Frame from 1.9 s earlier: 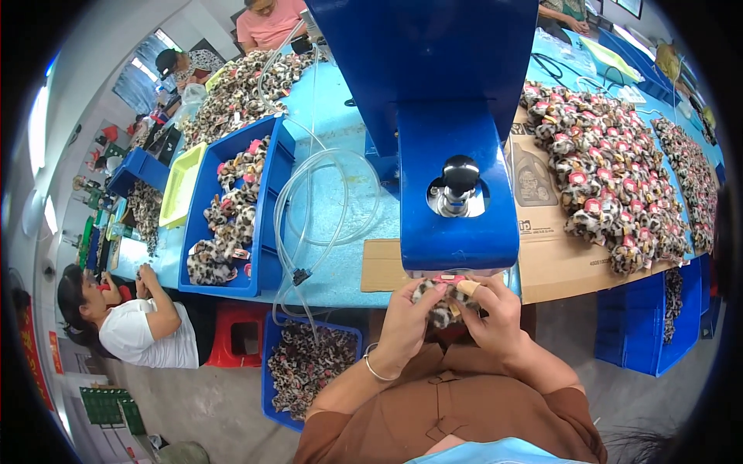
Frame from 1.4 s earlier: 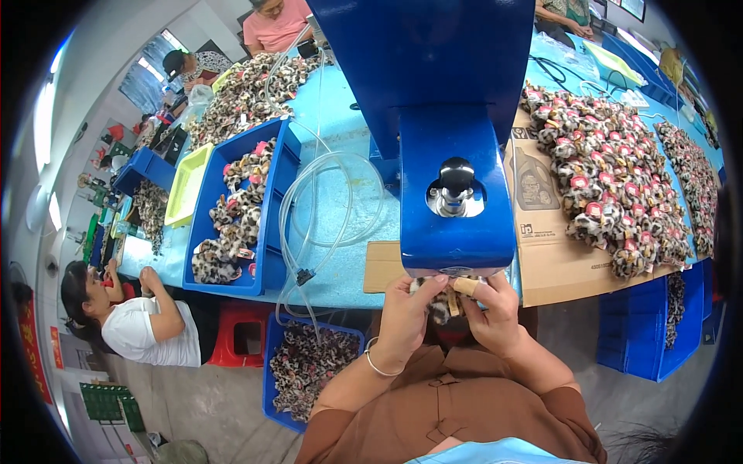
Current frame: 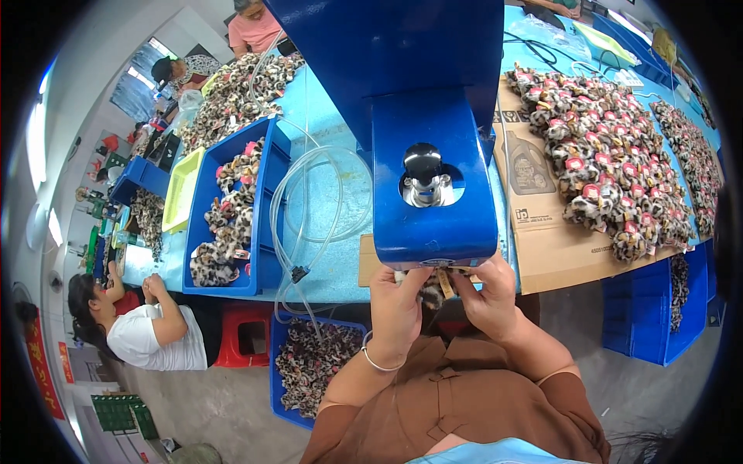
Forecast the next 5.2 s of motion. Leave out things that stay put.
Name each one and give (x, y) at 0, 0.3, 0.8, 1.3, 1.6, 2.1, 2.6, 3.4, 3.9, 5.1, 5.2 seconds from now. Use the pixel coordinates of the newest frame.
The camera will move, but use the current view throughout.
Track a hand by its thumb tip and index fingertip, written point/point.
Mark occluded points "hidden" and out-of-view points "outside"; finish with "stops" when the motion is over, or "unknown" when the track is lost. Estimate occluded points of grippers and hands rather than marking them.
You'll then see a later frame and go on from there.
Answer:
leopard-print plush toy: (437, 284) (441, 284) (441, 279) (432, 283) (425, 284) (525, 263) (607, 233) (602, 234) (605, 234) hidden hidden
leopard-print plush toy: hidden hidden hidden hidden hidden hidden hidden hidden hidden (252, 183) (231, 198)
left hand: (428, 266)/(424, 255) (435, 263)/(433, 253) (435, 254)/(436, 242) (421, 260)/(418, 244) (408, 261)/(409, 251) (457, 289)/(462, 273) (462, 286)/(468, 278) (443, 285)/(449, 280) (426, 285)/(432, 280) (257, 194)/(250, 187) (241, 198)/(227, 196)
right hand: (454, 278)/(456, 266) (457, 278)/(461, 268) (460, 268)/(460, 255) (451, 269)/(450, 256) (445, 273)/(446, 258) (545, 273)/(551, 262) (619, 244)/(622, 238) (613, 240)/(616, 235) (614, 244)/(621, 237) (573, 248)/(576, 235) (560, 249)/(560, 239)

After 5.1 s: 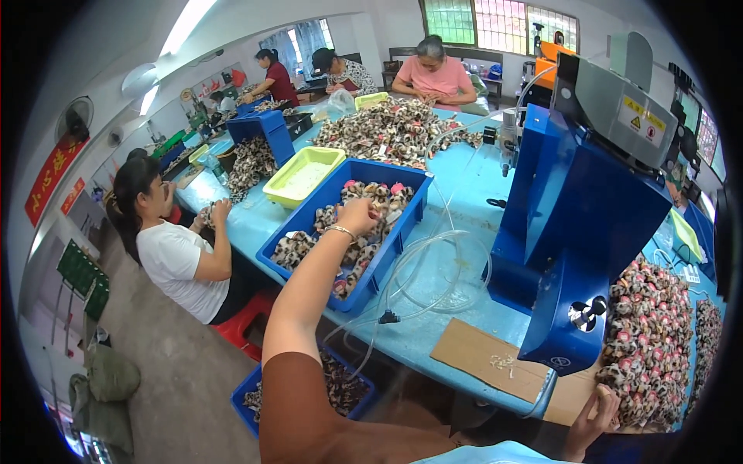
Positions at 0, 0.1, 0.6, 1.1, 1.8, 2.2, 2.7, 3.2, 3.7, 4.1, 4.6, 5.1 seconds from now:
leopard-print plush toy: (371, 213) (352, 215) (460, 375) (485, 396) (471, 436) (491, 382) (500, 378) (504, 379) (509, 378) (512, 378) (505, 374) (511, 387)
left hand: (371, 226)/(367, 216) (361, 221)/(351, 210) (461, 394)/(461, 372) (476, 400)/(480, 377) (468, 428)/(475, 425) (492, 374)/(492, 371) (504, 362)/(505, 357) (507, 361)/(508, 357) (513, 362)/(515, 360) (516, 358)/(518, 356) (503, 355)/(506, 345) (508, 379)/(511, 370)
right hand: (593, 397)/(600, 387) (585, 394)/(589, 386) (458, 391)/(469, 391) (479, 407)/(485, 409) (477, 434)/(481, 429) (496, 393)/(511, 376) (512, 384)/(522, 381) (515, 383)/(526, 381) (517, 388)/(529, 378) (519, 382)/(532, 373) (516, 375)/(526, 375) (523, 402)/(530, 394)

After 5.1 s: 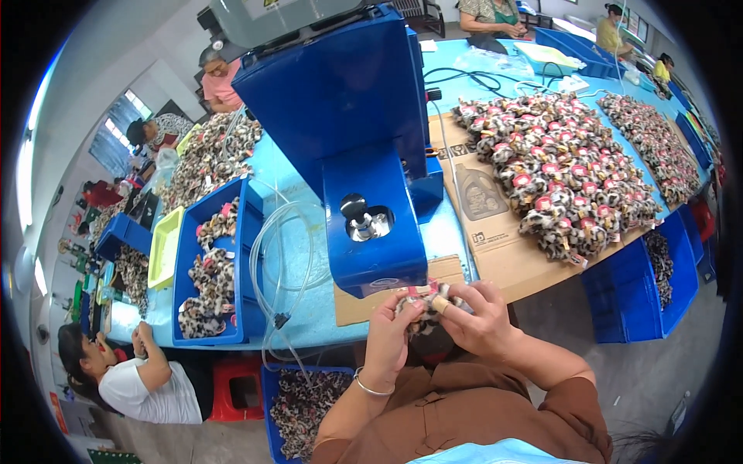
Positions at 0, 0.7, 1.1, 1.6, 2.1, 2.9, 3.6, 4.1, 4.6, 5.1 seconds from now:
leopard-print plush toy: (425, 307) (513, 136) (453, 114) (447, 127) (446, 130) hidden hidden (450, 120) stops
leopard-print plush toy: hidden hidden hidden hidden hidden (225, 289) (215, 279) (391, 356) (410, 341) (407, 353)
left hand: (417, 302)/(417, 291) (446, 306)/(447, 288) (371, 330)/(376, 318) (350, 341)/(352, 330) (337, 340)/(338, 321) (230, 292)/(224, 283) (211, 278)/(210, 267) (395, 365)/(400, 337) (422, 356)/(419, 315) (406, 355)/(409, 337)
right hand: (450, 312)/(446, 303) (528, 143)/(528, 136) (458, 103)/(463, 102) (452, 115)/(456, 115) (447, 113)/(449, 111) (542, 135)/(542, 130) (498, 284)/(497, 280) (393, 353)/(385, 340) (409, 345)/(408, 341) (409, 338)/(412, 336)

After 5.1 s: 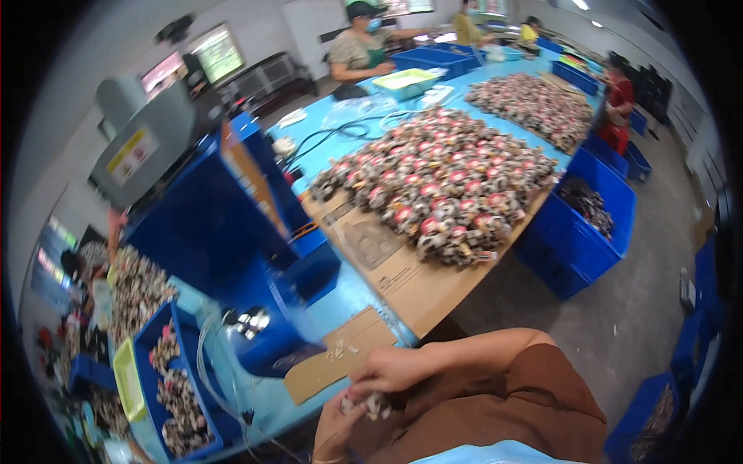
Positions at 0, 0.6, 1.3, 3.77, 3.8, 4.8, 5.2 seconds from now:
leopard-print plush toy: (366, 404) (346, 372) (342, 366) (364, 358) (362, 346) (348, 190) (345, 191)
left hand: (367, 405)/(364, 389) (343, 367)/(340, 359) (328, 360)/(323, 356) (350, 366)/(345, 353) (352, 366)/(347, 353) (311, 391)/(315, 384) (292, 391)/(296, 385)
right hand: (359, 391)/(362, 388) (352, 370)/(344, 353) (347, 358)/(347, 348) (370, 340)/(372, 329) (376, 328)/(377, 318) (345, 179)/(343, 177) (364, 161)/(363, 154)

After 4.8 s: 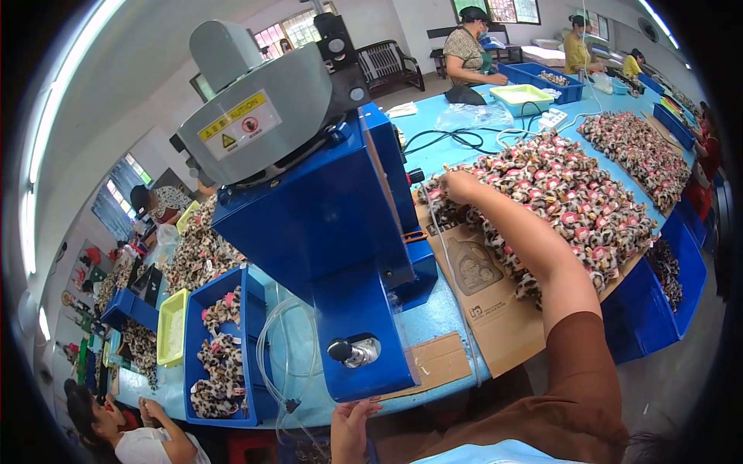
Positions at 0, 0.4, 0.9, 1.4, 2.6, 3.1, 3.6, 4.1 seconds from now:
leopard-print plush toy: (448, 204) (447, 207) (445, 211) (442, 218) stops
leopard-print plush toy: hidden hidden (222, 380) (210, 381) (433, 420) (420, 408) (409, 394) (406, 392)
left hand: (363, 403)/(369, 396) (345, 400)/(350, 393) (229, 373)/(219, 364) (207, 388)/(204, 382) (440, 422)/(439, 408) (424, 404)/(425, 400) (404, 383)/(402, 379) (394, 383)/(390, 378)
right hand: (448, 193)/(447, 190) (471, 178)/(470, 171) (510, 221)/(510, 220) (507, 328)/(508, 323) (440, 411)/(439, 408) (420, 396)/(431, 389) (436, 390)/(431, 383) (425, 385)/(420, 377)

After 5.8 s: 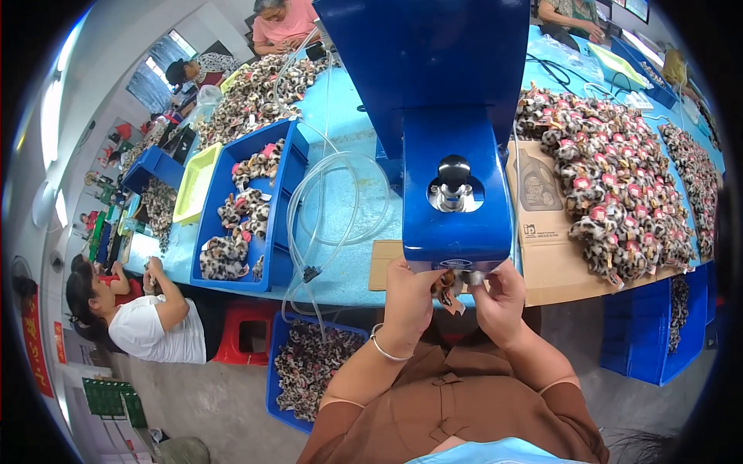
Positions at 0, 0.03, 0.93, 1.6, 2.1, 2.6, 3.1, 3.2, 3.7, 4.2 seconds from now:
leopard-print plush toy: (454, 283) (453, 284) (455, 285) (542, 127) (532, 127) (531, 126) (523, 128) (534, 130) hidden hidden
left hand: (445, 262)/(447, 257) (444, 261)/(445, 256) (459, 277)/(456, 269) (446, 325)/(455, 324) (412, 323)/(421, 323) unknown
right hand: (470, 279)/(471, 268) (469, 278)/(471, 267) (476, 289)/(482, 276) (539, 124)/(537, 122) (536, 120)/(531, 118) (539, 114)/(535, 114) (532, 112)/(533, 112) (531, 113)/(529, 110) (580, 133)/(581, 126) (568, 246)/(566, 243)

